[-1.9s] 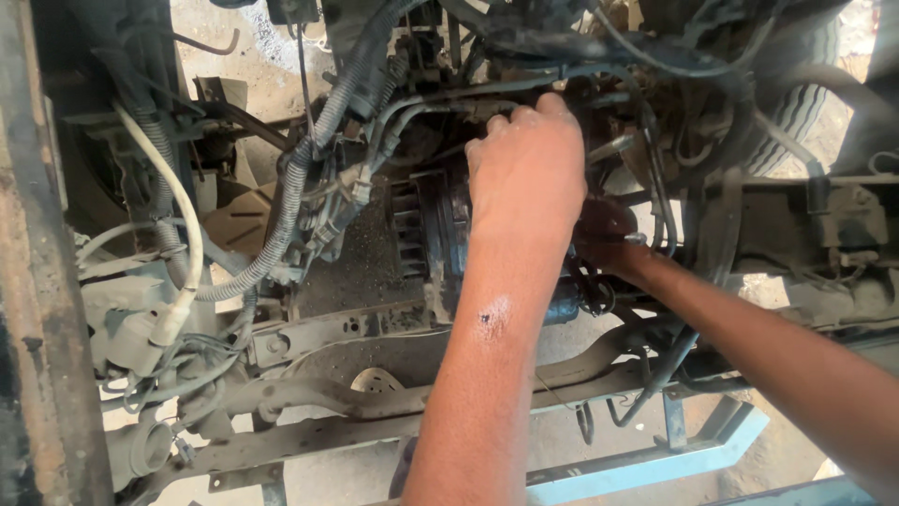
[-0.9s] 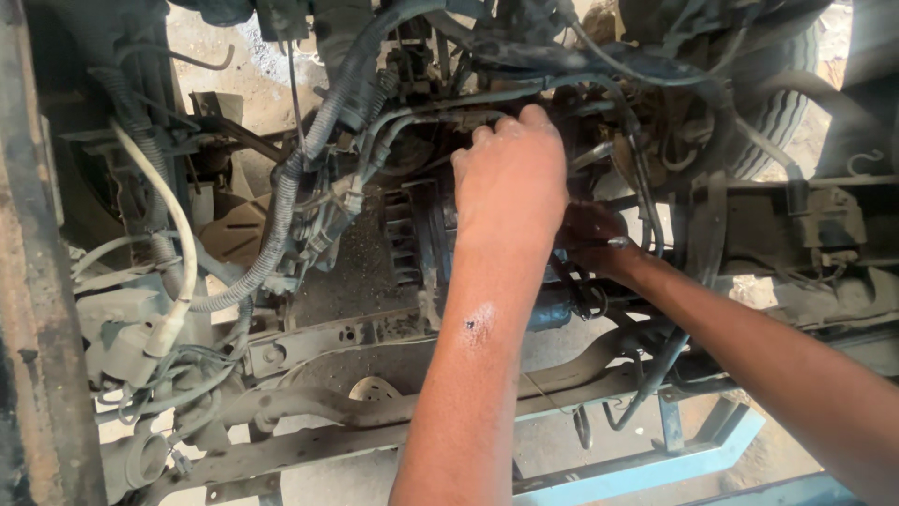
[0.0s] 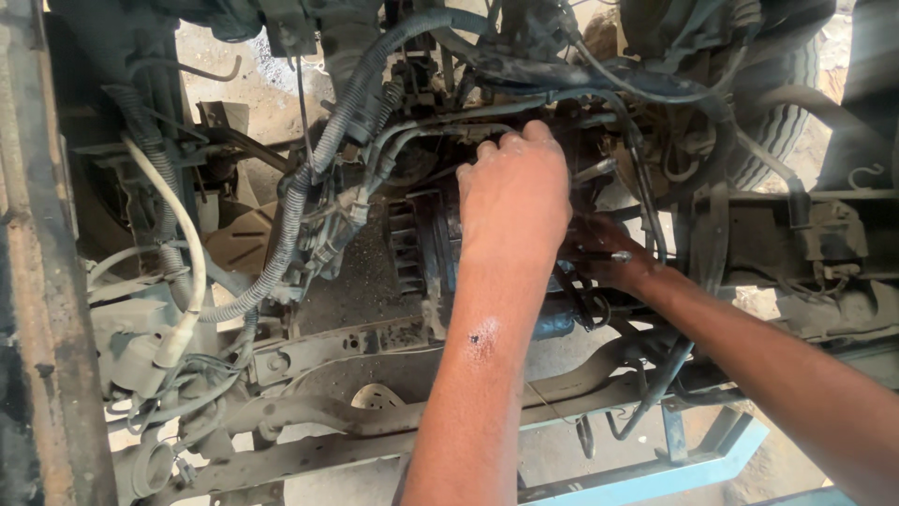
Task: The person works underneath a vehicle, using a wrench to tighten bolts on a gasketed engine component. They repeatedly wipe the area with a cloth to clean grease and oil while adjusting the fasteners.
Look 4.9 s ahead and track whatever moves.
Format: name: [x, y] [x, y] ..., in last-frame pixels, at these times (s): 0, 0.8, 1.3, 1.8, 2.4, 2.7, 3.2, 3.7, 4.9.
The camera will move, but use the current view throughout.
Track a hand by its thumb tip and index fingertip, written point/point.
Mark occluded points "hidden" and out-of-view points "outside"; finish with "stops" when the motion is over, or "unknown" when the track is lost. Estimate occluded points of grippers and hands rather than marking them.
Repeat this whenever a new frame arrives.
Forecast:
grey cloth rag: hidden hidden hidden [535, 68] [522, 72] [468, 21] [475, 35] [484, 28] [497, 37]
left hand: [543, 186]/[530, 149] [543, 177]/[535, 148] [545, 176]/[535, 150] [528, 105]/[506, 96] [530, 83]/[506, 85] [487, 32]/[452, 41] [485, 49]/[465, 52] [495, 57]/[471, 44] [509, 61]/[477, 40]
right hand: [579, 260]/[569, 222] [565, 256]/[561, 244] [562, 264]/[557, 246] [588, 222]/[584, 212] [569, 197]/[562, 193] [576, 208]/[563, 199] [576, 208]/[562, 205] [565, 221]/[552, 191] [563, 209]/[567, 215]

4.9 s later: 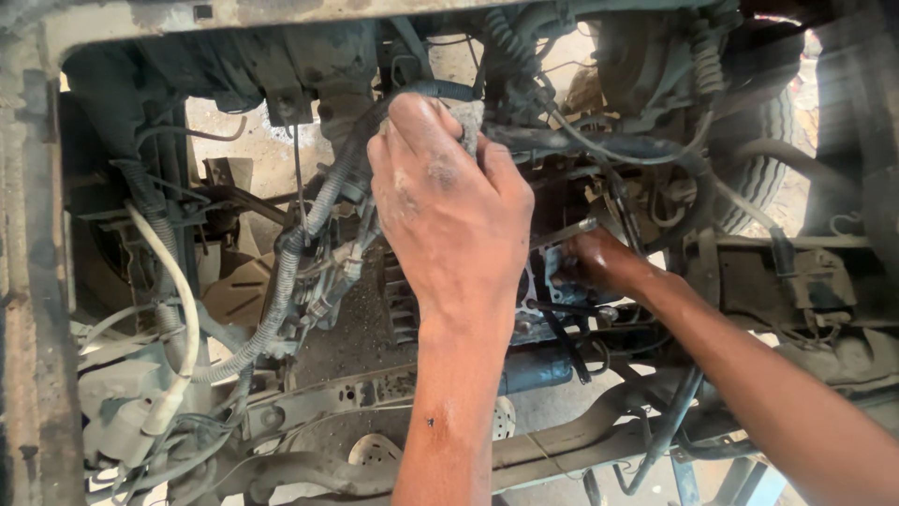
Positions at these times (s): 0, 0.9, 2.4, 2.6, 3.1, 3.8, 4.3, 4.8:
grey cloth rag: [468, 121] [470, 118] [482, 125] [487, 120] [496, 136] [470, 316] [462, 375] [460, 376]
left hand: [481, 139]/[448, 127] [484, 140]/[452, 127] [488, 144]/[461, 126] [491, 141]/[464, 127] [501, 128]/[458, 73] [473, 221]/[441, 240] [483, 363]/[472, 336] [472, 334]/[462, 334]
right hand: [554, 248]/[559, 253] [561, 239]/[550, 251] [541, 273]/[537, 269] [538, 272]/[531, 264] [529, 294]/[518, 267] [592, 358]/[602, 330] [519, 377]/[505, 372] [484, 323]/[481, 339]

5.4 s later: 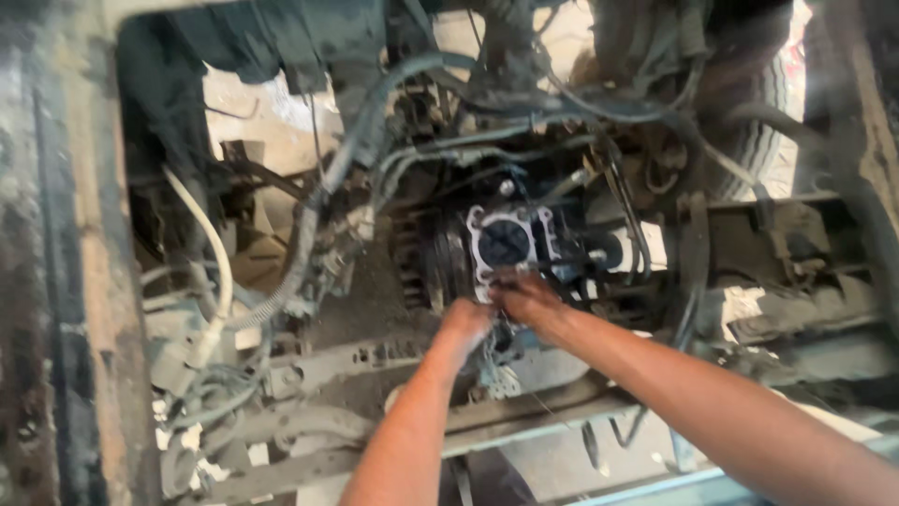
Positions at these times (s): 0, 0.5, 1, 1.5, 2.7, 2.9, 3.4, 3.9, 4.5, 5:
grey cloth rag: [492, 354] [501, 353] [496, 345] [498, 341] [495, 334] [497, 334] [496, 329] [501, 329] stops
left hand: [491, 313]/[484, 322] [491, 298]/[484, 311] [488, 292]/[478, 310] [488, 290]/[479, 303] [485, 289]/[474, 302] [484, 287]/[478, 303] [485, 284]/[472, 297] [488, 285]/[483, 301] stops

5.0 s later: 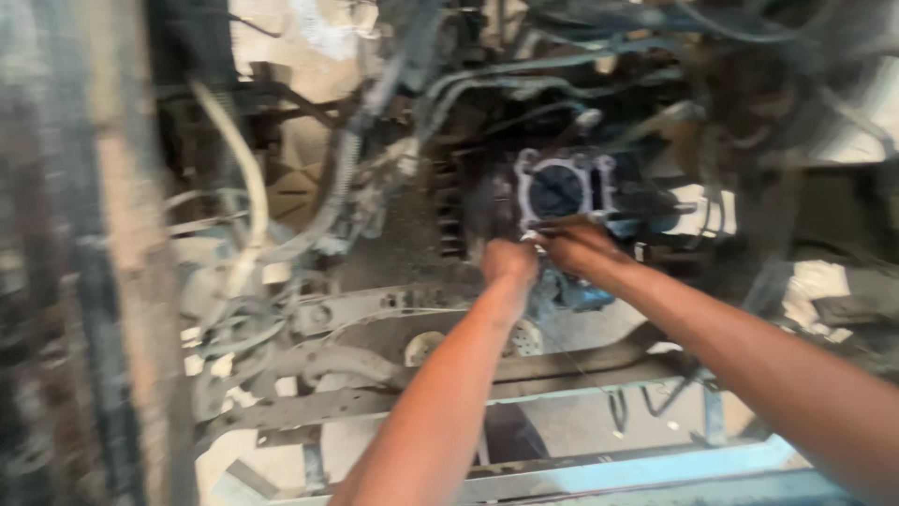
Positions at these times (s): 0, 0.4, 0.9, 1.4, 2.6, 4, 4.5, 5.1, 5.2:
grey cloth rag: [542, 291] [505, 273] [511, 298] [505, 285] [482, 286] [483, 284] [510, 218] [481, 203] [488, 201]
small piece of sandpaper: hidden hidden hidden [569, 233] [558, 250] [556, 239] [565, 306] [664, 198] [667, 172]
left hand: [532, 241]/[522, 260] [498, 200]/[484, 215] [514, 230]/[503, 236] [520, 230]/[503, 237] [556, 285]/[553, 269] [554, 279]/[556, 279] [509, 184]/[509, 173] [513, 236]/[518, 228] [517, 252]/[518, 239]
right hand: [542, 242]/[543, 239] [531, 262]/[520, 272] [493, 278]/[494, 275] [563, 245]/[561, 270] [555, 248]/[557, 259] [553, 242]/[547, 235] [561, 305]/[578, 304] [685, 206]/[692, 201] [680, 200]/[678, 194]

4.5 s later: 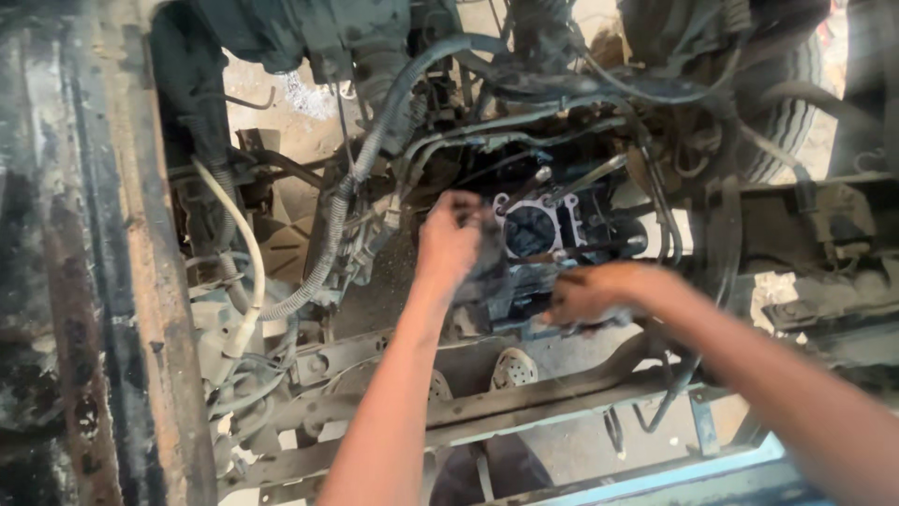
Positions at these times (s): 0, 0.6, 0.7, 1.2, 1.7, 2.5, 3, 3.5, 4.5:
grey cloth rag: [485, 246] [458, 234] [463, 231] [455, 236] [451, 239] [448, 241] stops
small piece of sandpaper: [542, 323] [624, 216] [625, 193] hidden hidden hidden hidden hidden hidden
left hand: [481, 215]/[481, 205] [489, 262]/[493, 254] [494, 277]/[494, 264] [506, 270]/[512, 226] [508, 272]/[514, 226] [506, 269]/[516, 223] [505, 267]/[515, 223] [502, 266]/[511, 226] [511, 261]/[521, 227]
right hand: [538, 323]/[555, 321] [643, 222]/[649, 217] [639, 217]/[638, 211] [569, 212]/[568, 230] [564, 205]/[567, 227] [574, 205]/[575, 217] [559, 202]/[558, 222] [551, 208]/[553, 223] [547, 196]/[545, 205]

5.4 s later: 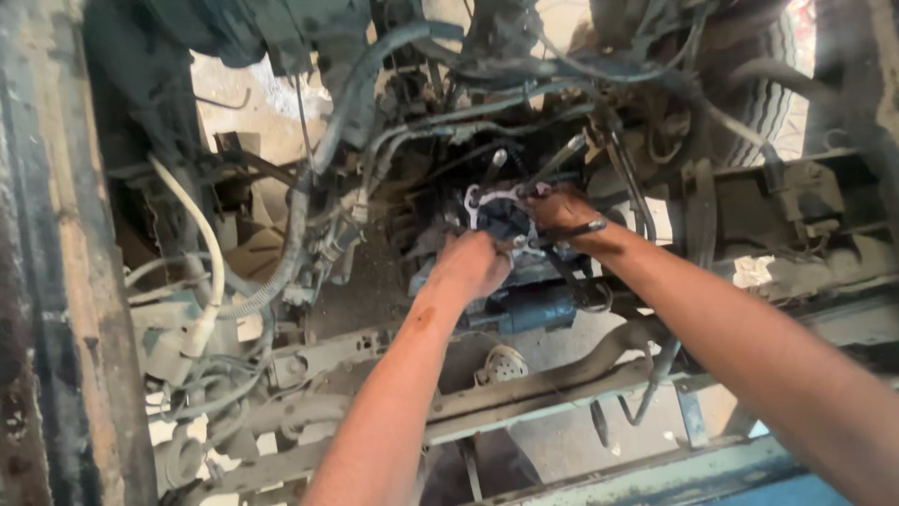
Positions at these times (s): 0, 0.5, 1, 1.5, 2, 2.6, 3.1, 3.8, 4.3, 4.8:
right hand: [527, 197]/[532, 202] [533, 199]/[536, 216] [534, 200]/[541, 227] [535, 203]/[543, 226] [531, 209]/[545, 232] [540, 203]/[549, 227] [548, 206]/[554, 227] [545, 208]/[548, 230] [539, 208]/[545, 227] [541, 209]/[541, 225]

